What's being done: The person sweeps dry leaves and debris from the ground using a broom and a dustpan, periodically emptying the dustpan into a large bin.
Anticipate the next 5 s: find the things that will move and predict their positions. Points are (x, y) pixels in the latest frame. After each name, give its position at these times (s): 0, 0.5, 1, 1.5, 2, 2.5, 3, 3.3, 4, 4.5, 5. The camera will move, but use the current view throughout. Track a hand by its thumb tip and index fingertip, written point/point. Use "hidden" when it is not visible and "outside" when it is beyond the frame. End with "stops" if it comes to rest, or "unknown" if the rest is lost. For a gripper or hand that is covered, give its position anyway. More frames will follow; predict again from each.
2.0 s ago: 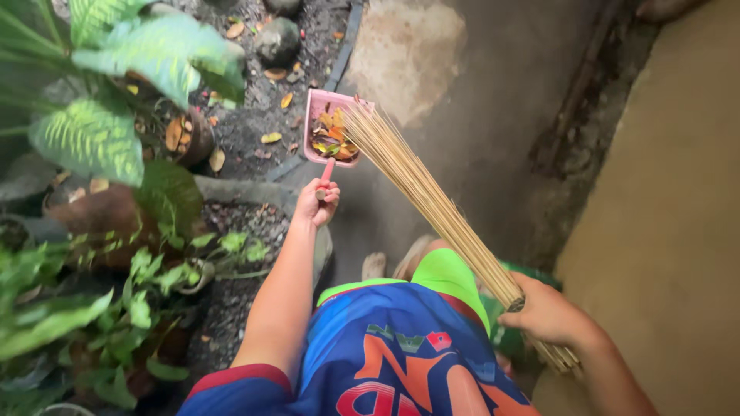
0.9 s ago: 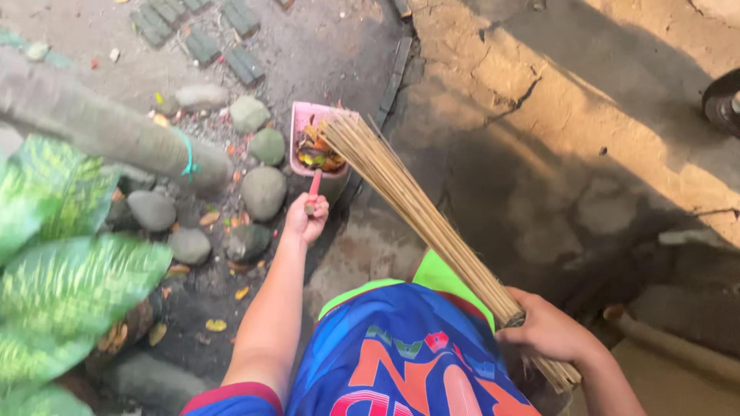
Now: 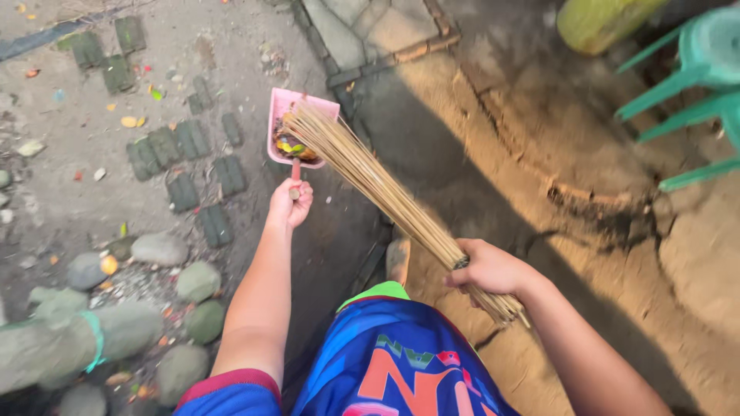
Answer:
pink long-handled dustpan: (298, 132) outside outside outside outside outside outside outside outside outside outside
stick broom: (399, 208) outside outside outside outside outside outside outside outside outside outside
left hand: (298, 179)/(300, 172) (307, 46)/(307, 50) outside outside outside outside outside outside outside outside outside
right hand: (447, 280)/(443, 258) (447, 4)/(441, 12) outside outside outside outside outside outside outside outside outside

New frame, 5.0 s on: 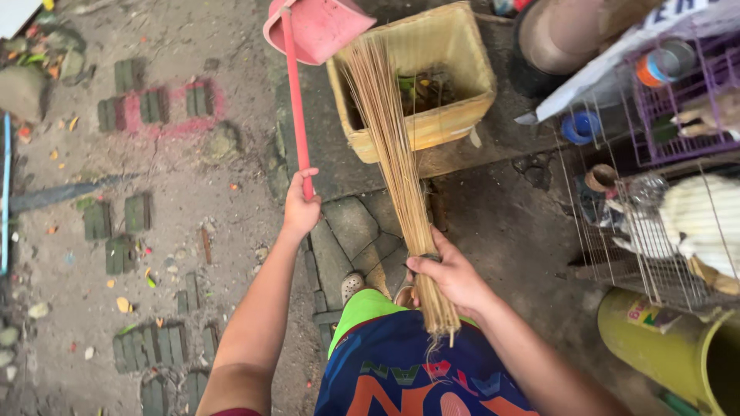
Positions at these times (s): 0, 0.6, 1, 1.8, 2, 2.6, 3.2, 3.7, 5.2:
pink long-handled dustpan: (310, 35) (188, 280) outside outside outside outside outside outside outside
stick broom: (402, 187) (310, 244) (308, 362) outside outside outside outside outside outside
left hand: (315, 199)/(313, 172) (254, 301)/(254, 305) outside outside outside outside outside outside outside
right hand: (410, 263)/(416, 223) (368, 265)/(358, 269) (322, 347)/(340, 359) outside outside outside outside outside outside

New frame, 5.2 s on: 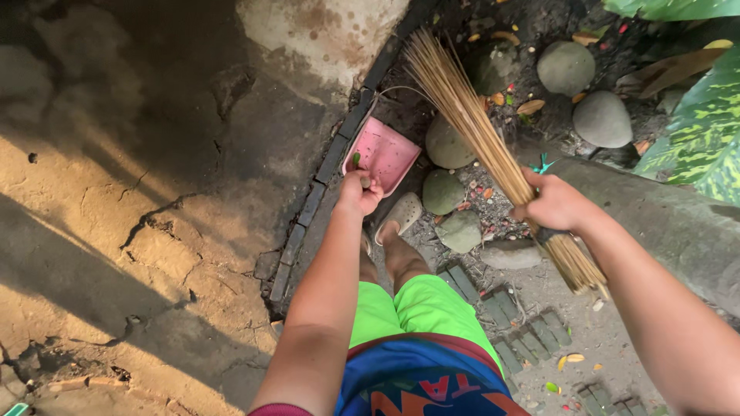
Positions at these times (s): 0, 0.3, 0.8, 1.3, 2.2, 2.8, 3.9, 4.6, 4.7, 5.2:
pink long-handled dustpan: (380, 158) (378, 158) (370, 158) (381, 154) (372, 20) outside outside outside outside outside
stick broom: (504, 169) (524, 197) (539, 244) (482, 216) (504, 138) outside outside outside outside outside
left hand: (367, 173)/(364, 175) (366, 175)/(363, 179) (369, 174)/(365, 177) (363, 183)/(363, 185) (328, 102)/(322, 107) outside outside outside outside outside
right hand: (515, 219)/(512, 178) (535, 233)/(533, 189) (553, 281)/(548, 251) (500, 264)/(499, 222) (496, 190)/(500, 162) outside outside outside outside outside

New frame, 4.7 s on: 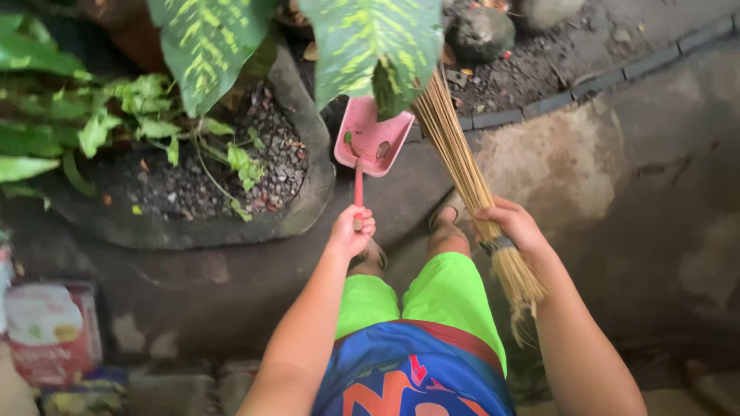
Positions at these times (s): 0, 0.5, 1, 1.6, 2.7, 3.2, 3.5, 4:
pink long-handled dustpan: (372, 138) (408, 104) (426, 66) (417, 67) (407, 79) (401, 80) (409, 76) (413, 77)
stick broom: (474, 187) (511, 182) (522, 79) (598, 52) (601, 59) (563, 53) (575, 36) (576, 68)
left hand: (362, 207)/(361, 212) (361, 157)/(361, 162) (405, 113)/(408, 102) (386, 78)/(390, 78) (381, 67)/(363, 67) (376, 73)/(361, 76) (386, 77)/(368, 80) (389, 75)/(368, 75)
right hand: (480, 210)/(470, 204) (519, 220)/(511, 195) (543, 134)/(543, 97) (632, 87)/(615, 44) (623, 78)/(600, 57) (594, 65)/(564, 48) (607, 74)/(588, 32) (614, 95)/(589, 57)

